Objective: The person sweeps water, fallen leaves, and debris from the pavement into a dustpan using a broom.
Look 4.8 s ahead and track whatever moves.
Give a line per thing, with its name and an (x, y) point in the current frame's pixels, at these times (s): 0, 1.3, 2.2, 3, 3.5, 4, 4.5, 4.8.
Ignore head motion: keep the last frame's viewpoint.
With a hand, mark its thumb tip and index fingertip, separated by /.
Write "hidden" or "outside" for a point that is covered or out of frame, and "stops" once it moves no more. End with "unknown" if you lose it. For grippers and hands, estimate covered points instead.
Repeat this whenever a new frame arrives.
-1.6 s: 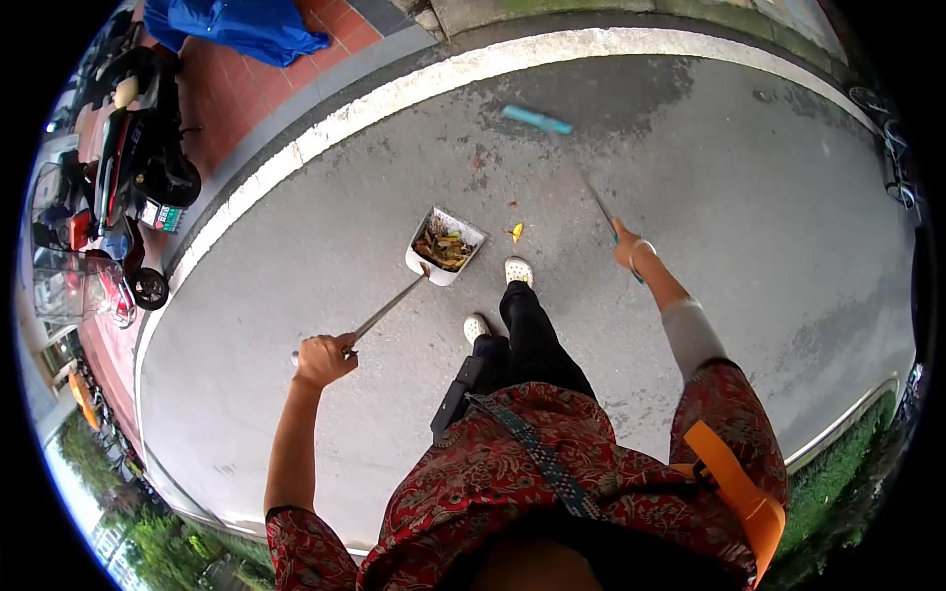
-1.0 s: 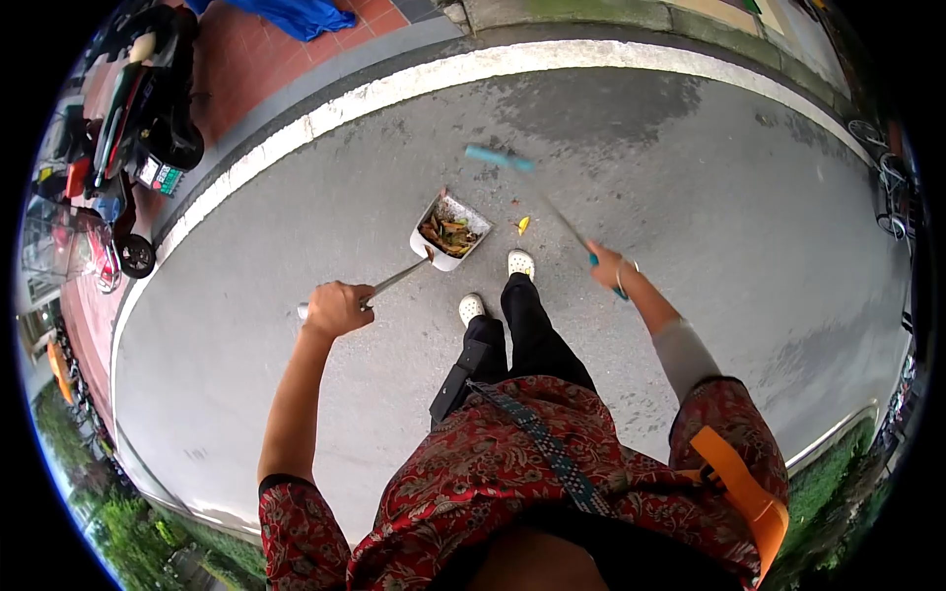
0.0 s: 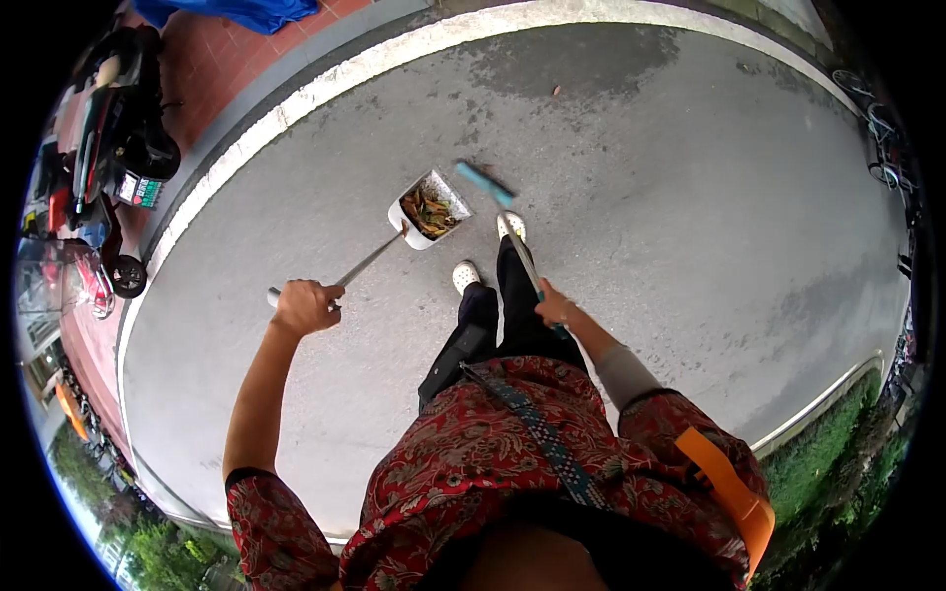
teal broom with long handle: (485, 183) (505, 137) (501, 149) (427, 213) (431, 194) (631, 189) (585, 116) (561, 76)
white long-handled dustpan: (429, 210) (445, 186) (394, 235) (360, 293) (370, 302) (390, 277) (364, 177) (330, 77)
left hand: (332, 311)/(336, 296) (329, 296)/(331, 282) (317, 353)/(317, 341) (316, 368)/(316, 352) (327, 369)/(323, 351) (341, 357)/(329, 342) (311, 260)/(296, 254) unknown
right hand: (538, 306)/(542, 277) (566, 262)/(569, 232) (566, 270)/(570, 239) (478, 317)/(483, 292) (547, 282)/(548, 283) (629, 236)/(629, 241) (614, 175)/(615, 180) (606, 118)/(612, 122)

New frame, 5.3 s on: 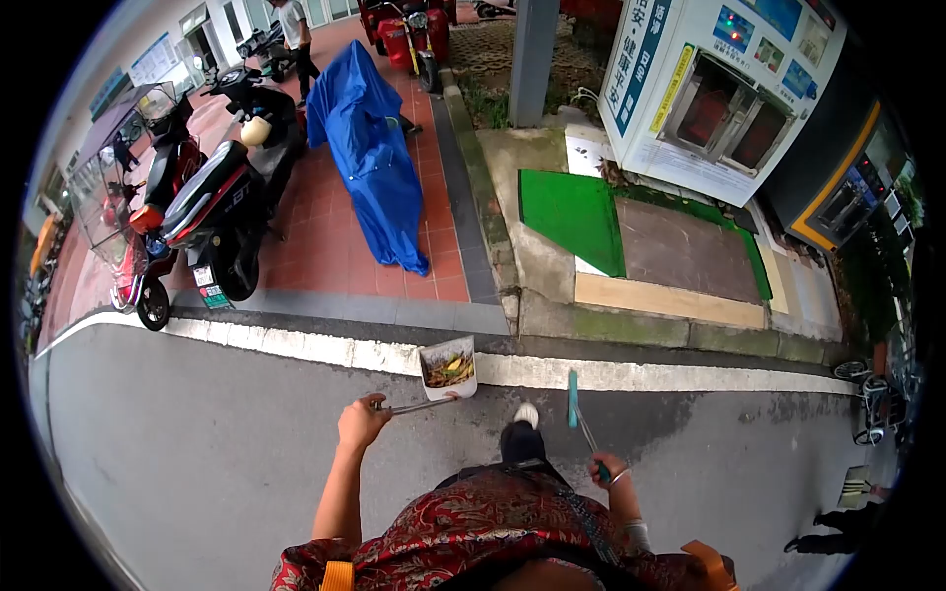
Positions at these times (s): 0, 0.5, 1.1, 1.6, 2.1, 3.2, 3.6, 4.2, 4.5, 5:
teal broom with long handle: (573, 399) (541, 203) (513, 139) (491, 95) (477, 52) (422, 35) (396, 36) (376, 42) (366, 44) (351, 45)
white long-handled dustpan: (448, 369) (465, 228) (447, 104) (451, 66) (452, 32) (413, 20) (390, 25) (356, 30) (344, 34) (329, 36)
left hand: (389, 414)/(380, 399) (413, 283)/(401, 273) (413, 131)/(407, 129) (421, 82)/(417, 82) (435, 38)/(431, 40) (407, 23)/(403, 25) (386, 28)/(382, 30) (355, 32)/(351, 35) (342, 35)/(338, 38) (326, 38)/(323, 40)
right hand: (595, 454)/(595, 460) (583, 270)/(583, 270) (545, 171)/(549, 174) (520, 116)/(523, 121) (507, 63)/(511, 69) (451, 35)/(451, 40) (423, 36)/(422, 39) (395, 40)/(396, 43) (380, 42)/(381, 42) (367, 42)/(368, 42)

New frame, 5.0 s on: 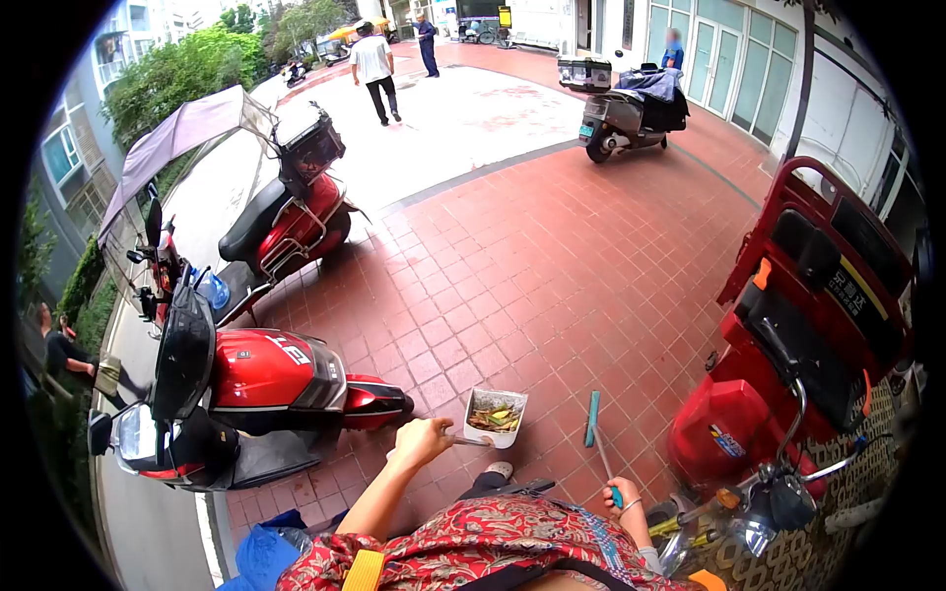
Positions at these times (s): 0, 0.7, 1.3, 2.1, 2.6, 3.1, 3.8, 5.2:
teal broom with long handle: (593, 420) (588, 415) (604, 425) (627, 422) (654, 398) (673, 454) (663, 484) (662, 486)
white long-handled dustpan: (494, 418) (497, 355) (519, 378) (557, 391) (592, 383) (609, 399) (625, 421) (616, 434)
left hand: (450, 441)/(448, 425) (466, 367)/(465, 355) (483, 383)/(482, 368) (492, 389)/(490, 376) (507, 382)/(506, 370) (533, 373)/(541, 364) (554, 383)/(563, 377) (569, 373)/(577, 369)
right hand: (609, 483)/(612, 483) (605, 460)/(604, 466) (620, 464)/(619, 470) (625, 487)/(619, 485) (606, 481)/(610, 483) (623, 514)/(629, 510) (597, 532)/(605, 531) (577, 488)/(583, 495)

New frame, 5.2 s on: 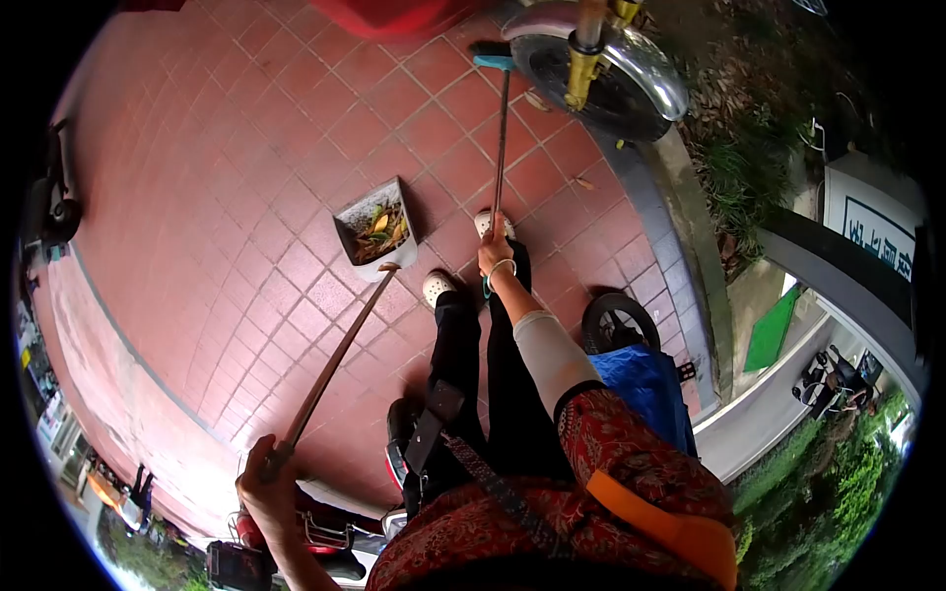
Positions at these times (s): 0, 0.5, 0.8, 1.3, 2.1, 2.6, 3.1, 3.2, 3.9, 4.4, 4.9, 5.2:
teal broom with long handle: (498, 61) (493, 80) (494, 113) (595, 171) (632, 185) (555, 169) (581, 199) (561, 188) (525, 183) (464, 173) (350, 101) (301, 155)
white long-handled dustpan: (375, 230) (396, 233) (393, 244) (386, 295) (506, 283) (535, 268) (516, 294) (510, 299) (469, 326) (291, 362) (195, 326) (178, 337)
left hand: (284, 458)/(269, 438) (274, 458)/(258, 440) (276, 453)/(261, 436) (292, 462)/(280, 447) (362, 480)/(367, 462) (363, 429)/(374, 407) (358, 430)/(372, 402) (356, 433)/(368, 405) (348, 462)/(354, 437) (267, 513)/(259, 500) (196, 452)/(192, 437) (176, 430)/(174, 412)
right hand: (487, 233)/(500, 216) (463, 265)/(473, 248) (489, 311)/(499, 291) (620, 393)/(632, 372) (639, 357)/(648, 331) (607, 347)/(610, 318) (606, 370)/(611, 334) (617, 375)/(617, 342) (650, 340)/(641, 300) (484, 292)/(493, 303) (427, 252)/(439, 244) (465, 325)/(464, 268)

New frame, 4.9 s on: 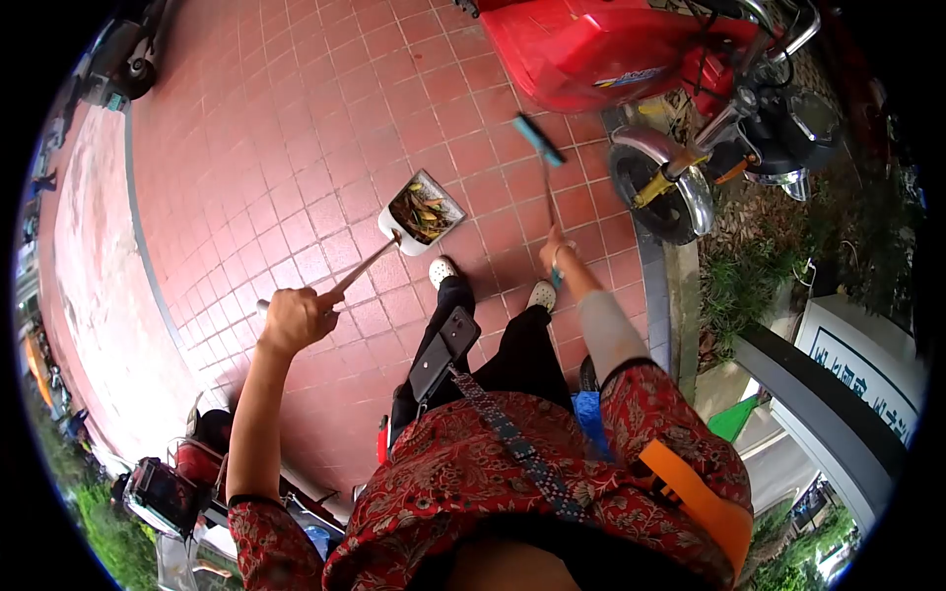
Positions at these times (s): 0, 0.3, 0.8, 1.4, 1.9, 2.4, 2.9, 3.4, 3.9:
teal broom with long handle: (540, 142) (504, 156) (427, 174) (411, 159) (497, 124) (400, 12) outside outside outside
white long-handled dustpan: (421, 213) (400, 212) (376, 220) (339, 213) (226, 141) (184, 79) (202, 32) outside outside
left hand: (329, 312)/(335, 297) (318, 285)/(328, 269) (316, 281)/(328, 266) (284, 293)/(290, 278) (170, 267)/(170, 253) (131, 189)/(132, 174) (134, 117)/(139, 104) (179, 45)/(185, 38) (189, 23)/(197, 20)
right hand: (548, 253)/(550, 253) (569, 299)/(572, 269) (509, 294)/(520, 265) (508, 279)/(509, 246) (472, 170)/(473, 174) (352, 32)/(349, 34) (386, 28)/(385, 28) (388, 20)/(404, 18) (346, 3)/(358, 2)

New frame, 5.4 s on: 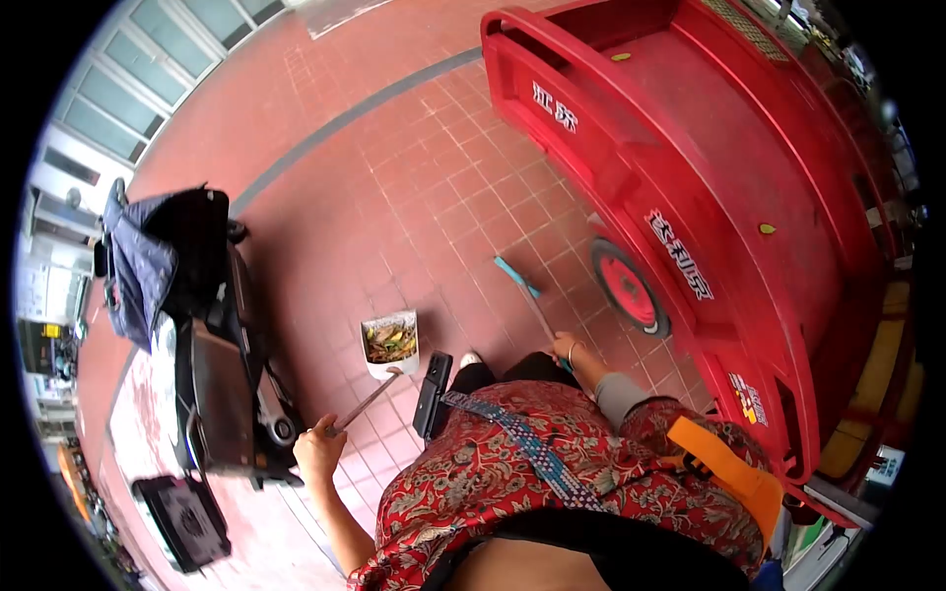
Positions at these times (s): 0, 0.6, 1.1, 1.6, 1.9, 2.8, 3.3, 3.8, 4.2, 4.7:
teal broom with long handle: (517, 278) (549, 262) (658, 369) (687, 352) (695, 348) (678, 341) (649, 317) (625, 298) (595, 286) (577, 279)
white long-handled dustpan: (390, 343) (430, 189) (552, 260) (615, 331) (626, 332) (626, 313) (614, 300) (601, 293) (581, 277) (539, 260)
left hand: (344, 435)/(333, 419) (336, 235)/(341, 224) (420, 227)/(433, 217) (515, 293)/(530, 286) (539, 295)/(554, 290) (557, 283)/(566, 279) (556, 274)/(565, 271) (533, 282)/(543, 276) (526, 280)/(534, 272) (447, 298)/(442, 297)
right hand: (550, 347)/(551, 343) (533, 335)/(530, 342) (592, 408)/(589, 409) (664, 384)/(665, 381) (672, 422)/(673, 415) (635, 396)/(634, 401) (624, 403)/(624, 398) (620, 383)/(620, 378) (610, 347)/(609, 350) (585, 353)/(582, 358)

